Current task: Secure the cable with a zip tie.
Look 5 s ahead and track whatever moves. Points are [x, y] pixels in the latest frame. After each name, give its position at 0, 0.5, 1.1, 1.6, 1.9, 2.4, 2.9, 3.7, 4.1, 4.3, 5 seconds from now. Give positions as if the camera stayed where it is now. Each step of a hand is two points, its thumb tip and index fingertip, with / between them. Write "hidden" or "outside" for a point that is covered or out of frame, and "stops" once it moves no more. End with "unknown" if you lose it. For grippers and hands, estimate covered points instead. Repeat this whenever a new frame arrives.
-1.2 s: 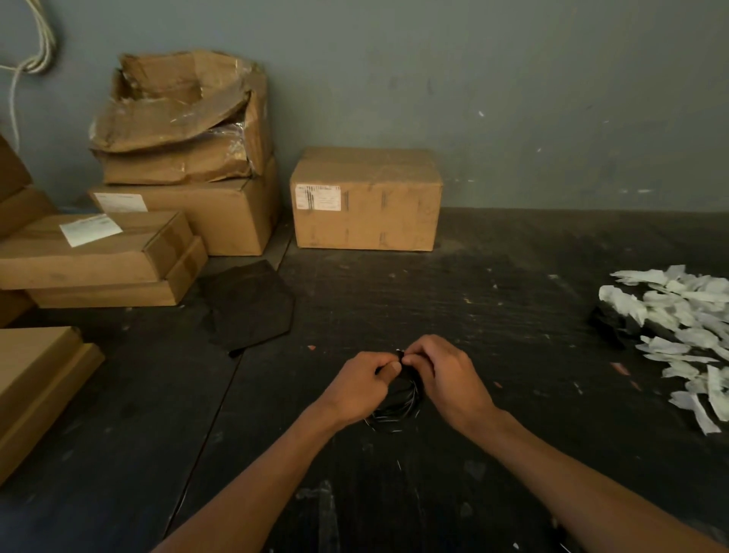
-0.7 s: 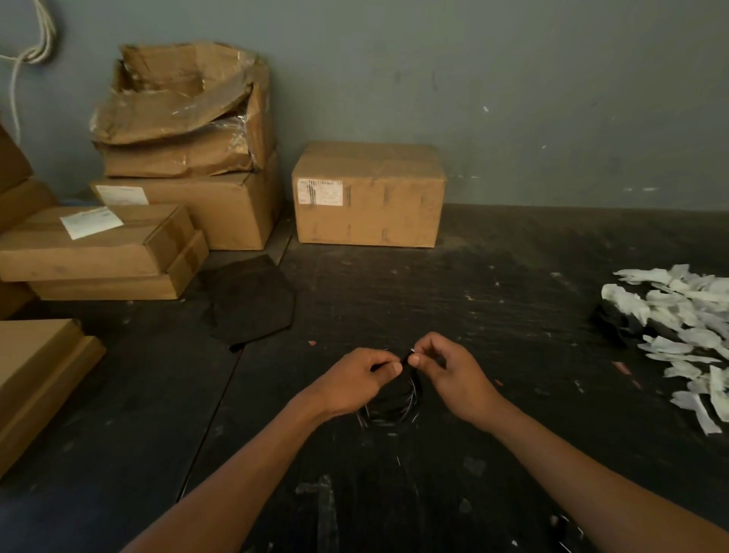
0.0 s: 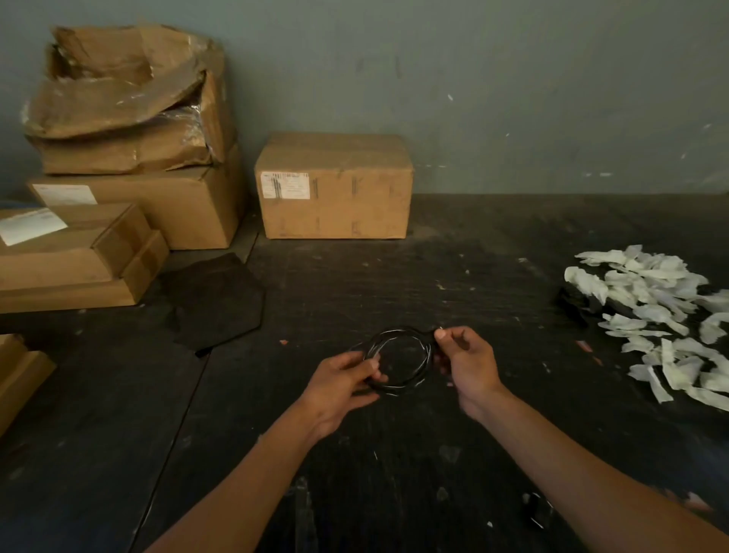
coiled black cable: [398, 360] [409, 376] [398, 397] [379, 400] [355, 364] [344, 359] [342, 342] [345, 326] [363, 334] [362, 341] [349, 358]
black tie strap with metal buckle: [538, 510] [538, 510] [535, 494] [414, 371] [378, 346] [355, 327] [361, 328] [374, 347] [367, 360] [361, 349] [353, 320]
left hand: [377, 365]/[380, 357] [390, 346]/[395, 342] [396, 377]/[406, 361] [405, 362]/[407, 372] [365, 337]/[377, 347] [342, 319]/[357, 327] [349, 313]/[359, 326] [350, 317]/[347, 291] [361, 330]/[360, 303] [360, 334]/[362, 313] [358, 335]/[339, 300]
right hand: [439, 333]/[433, 334] [465, 388]/[465, 393] [530, 506]/[536, 497] [415, 380]/[416, 361] [383, 342]/[376, 334] [378, 332]/[374, 331] [370, 319]/[365, 336] [376, 355]/[370, 357] [356, 351]/[351, 353] [359, 341]/[352, 342] [369, 338]/[364, 328]

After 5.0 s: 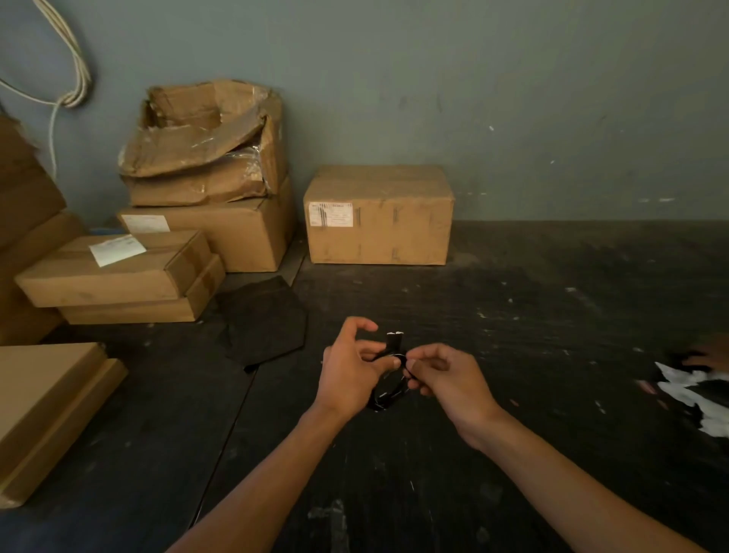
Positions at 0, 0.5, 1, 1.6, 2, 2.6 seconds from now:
coiled black cable: [388, 382] [392, 387] [396, 387] [403, 358] [402, 382] [403, 396]
black tie strap with metal buckle: [394, 345] [401, 357] [412, 361] [434, 341] [430, 376] [430, 393]
left hand: [398, 361]/[380, 326] [403, 376]/[394, 336] [400, 378]/[395, 343] [386, 365]/[376, 342] [380, 383]/[380, 364] [384, 386]/[380, 373]
right hand: [409, 364]/[404, 353] [411, 362]/[402, 356] [411, 366]/[410, 346] [438, 340]/[434, 337] [437, 378]/[428, 369] [433, 394]/[426, 381]

